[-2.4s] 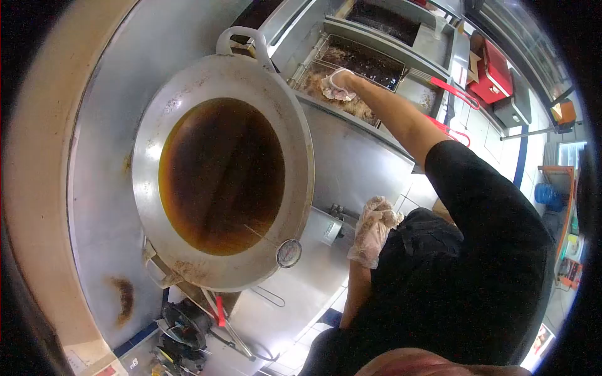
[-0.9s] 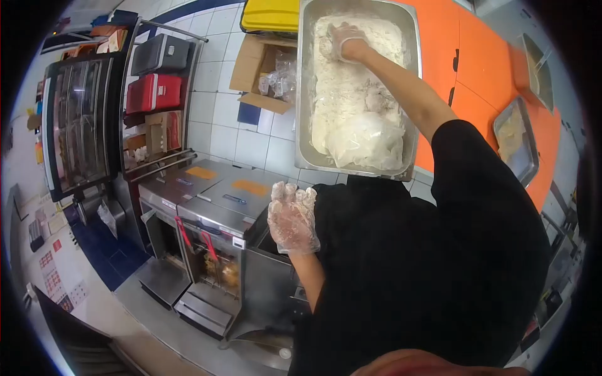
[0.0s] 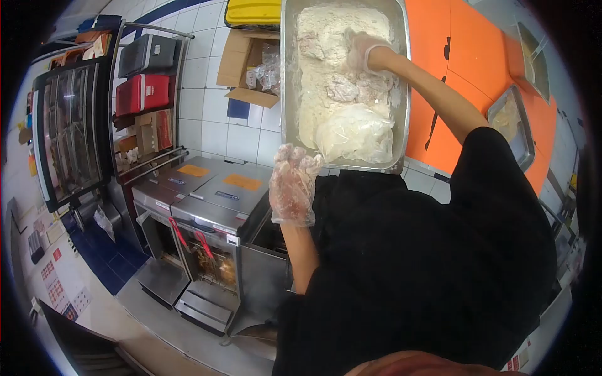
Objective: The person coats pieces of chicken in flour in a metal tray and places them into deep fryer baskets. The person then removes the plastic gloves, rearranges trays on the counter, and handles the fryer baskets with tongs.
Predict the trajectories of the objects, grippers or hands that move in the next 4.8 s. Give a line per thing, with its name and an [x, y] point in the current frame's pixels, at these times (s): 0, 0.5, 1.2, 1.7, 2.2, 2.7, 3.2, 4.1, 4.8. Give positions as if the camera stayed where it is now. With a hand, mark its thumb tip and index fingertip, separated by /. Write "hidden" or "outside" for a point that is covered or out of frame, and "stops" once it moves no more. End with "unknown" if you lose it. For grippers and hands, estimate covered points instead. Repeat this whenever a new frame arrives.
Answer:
flour-coated chicken piece: [356, 49] [353, 44] [367, 46] [373, 49] [374, 54] [350, 68] [363, 65] [336, 70] [356, 52]
left hand: [275, 164]/[286, 146] [323, 106]/[324, 93] [368, 85]/[365, 72] [375, 91]/[369, 87] [375, 91]/[366, 88] [351, 69]/[339, 69] [347, 92]/[332, 85] [324, 89]/[301, 65] [259, 222]/[236, 206]
right hand: [362, 65]/[353, 50] [363, 57]/[348, 37] [367, 52]/[366, 47] [374, 45]/[370, 40] [382, 50]/[369, 40] [361, 76]/[355, 60] [363, 58]/[358, 53] [356, 75]/[361, 55] [348, 68]/[356, 53]

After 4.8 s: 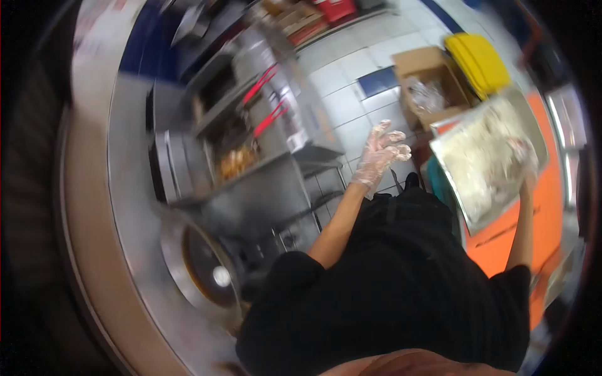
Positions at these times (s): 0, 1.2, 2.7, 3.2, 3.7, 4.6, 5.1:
flour-coated chicken piece: [517, 150] [199, 133] [229, 137] stops
flour-coated chicken piece: [507, 123] [507, 123] [507, 123] [507, 123] [507, 123] [503, 138] [496, 143]
left hand: [397, 149]/[387, 121] [283, 202]/[273, 204] [302, 190]/[296, 179] [340, 174]/[332, 160] [390, 166]/[380, 148] [415, 160]/[409, 152] [428, 170]/[421, 156]
right hand: [517, 151]/[521, 150] [199, 133]/[203, 137] [506, 97]/[502, 102] [530, 154]/[527, 154] [523, 163]/[525, 161] [502, 149]/[505, 139] [500, 132]/[502, 125]

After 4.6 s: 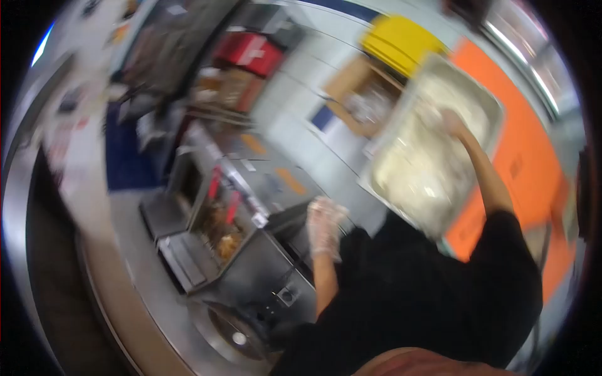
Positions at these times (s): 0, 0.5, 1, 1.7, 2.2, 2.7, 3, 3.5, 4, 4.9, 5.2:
flour-coated chicken piece: [431, 116] [422, 126] [419, 135] [415, 133] [417, 134] [432, 129] [435, 131] [438, 137] [441, 133] [448, 136] [415, 115]
left hand: [326, 204]/[323, 198] [342, 206]/[337, 194] [344, 203]/[339, 192] [345, 200]/[340, 187] [343, 200]/[339, 189] [340, 194]/[338, 183] [339, 193]/[336, 180] [341, 198]/[337, 185] [306, 192]/[305, 181] [320, 184]/[319, 176] [281, 196]/[282, 190]
right hand: [435, 125]/[436, 113] [421, 114]/[422, 105] [423, 136]/[421, 123] [417, 127]/[420, 113] [415, 132]/[418, 118] [428, 124]/[432, 111] [433, 132]/[438, 117] [433, 137]/[438, 121] [437, 130]/[442, 116] [441, 130]/[445, 124] [405, 105]/[408, 101]

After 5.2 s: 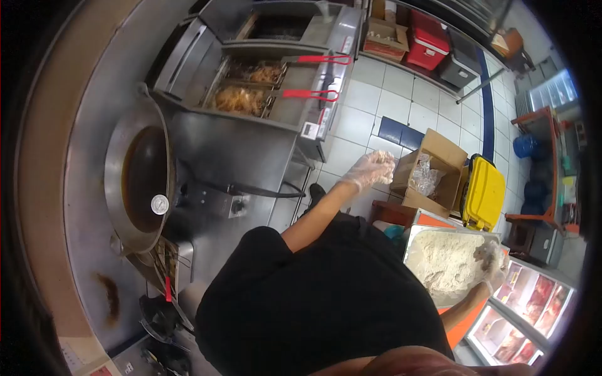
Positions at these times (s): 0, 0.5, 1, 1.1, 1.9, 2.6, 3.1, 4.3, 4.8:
flour-coated chicken piece: [486, 255] [387, 43] [236, 44] [237, 55] [239, 64] hidden hidden hidden hidden
left hand: [392, 166]/[392, 161] [293, 133]/[294, 126] [267, 144]/[261, 145] [269, 143]/[263, 144] [260, 147]/[258, 147] [294, 142]/[301, 138] [355, 207]/[361, 206] [380, 232]/[378, 219] [383, 233]/[380, 220]
right hand: [496, 250]/[495, 249] [388, 32]/[398, 27] [242, 46]/[232, 42] [241, 59]/[233, 58] [252, 32]/[247, 31] [497, 227]/[498, 221] [476, 292]/[478, 289] [461, 278]/[464, 275] [464, 268]/[468, 261]

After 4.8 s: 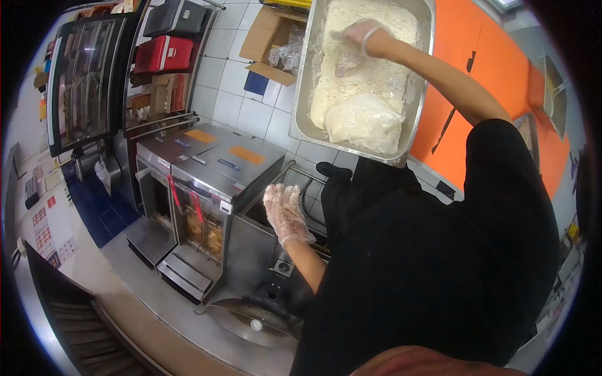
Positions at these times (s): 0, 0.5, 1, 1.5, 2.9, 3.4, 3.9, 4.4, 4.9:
flour-coated chicken piece: [349, 62] [337, 66] [363, 57] [336, 63] [188, 240] hidden hidden hidden hidden
left hand: [278, 193]/[272, 186] [280, 189]/[274, 182] [263, 183]/[260, 171] [227, 204]/[228, 194] [237, 258]/[241, 259] [232, 260]/[233, 256] [236, 223]/[232, 219] [232, 213]/[229, 212] [228, 211]/[227, 210]
right hand: [358, 46]/[350, 38] [344, 72]/[342, 68] [357, 48]/[357, 44] [329, 29]/[325, 47] [186, 241]/[187, 241] [148, 195]/[151, 195] [325, 70]/[325, 74] [337, 81]/[338, 85] [324, 76]/[327, 79]

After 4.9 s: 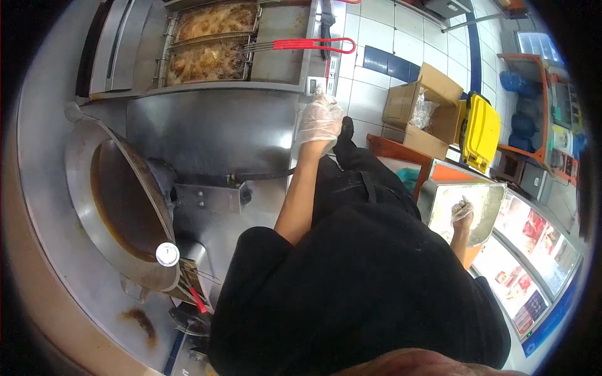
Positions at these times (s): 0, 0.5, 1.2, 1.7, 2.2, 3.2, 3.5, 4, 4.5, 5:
left hand: [341, 108]/[334, 101] [341, 107]/[334, 102] [347, 114]/[342, 106] [338, 118]/[331, 111] [341, 118]/[332, 110] [340, 118]/[333, 109] [341, 118]/[335, 109] [440, 153]/[436, 151] [456, 217]/[452, 213] [460, 200]/[453, 194]
right hand: [465, 197]/[465, 202] [464, 199]/[464, 203] [459, 201]/[459, 202] [456, 200]/[455, 200] [456, 199]/[455, 200] [459, 196]/[456, 193] [459, 196]/[457, 195] [469, 212]/[466, 204] [464, 218]/[473, 219] [453, 222]/[453, 216]

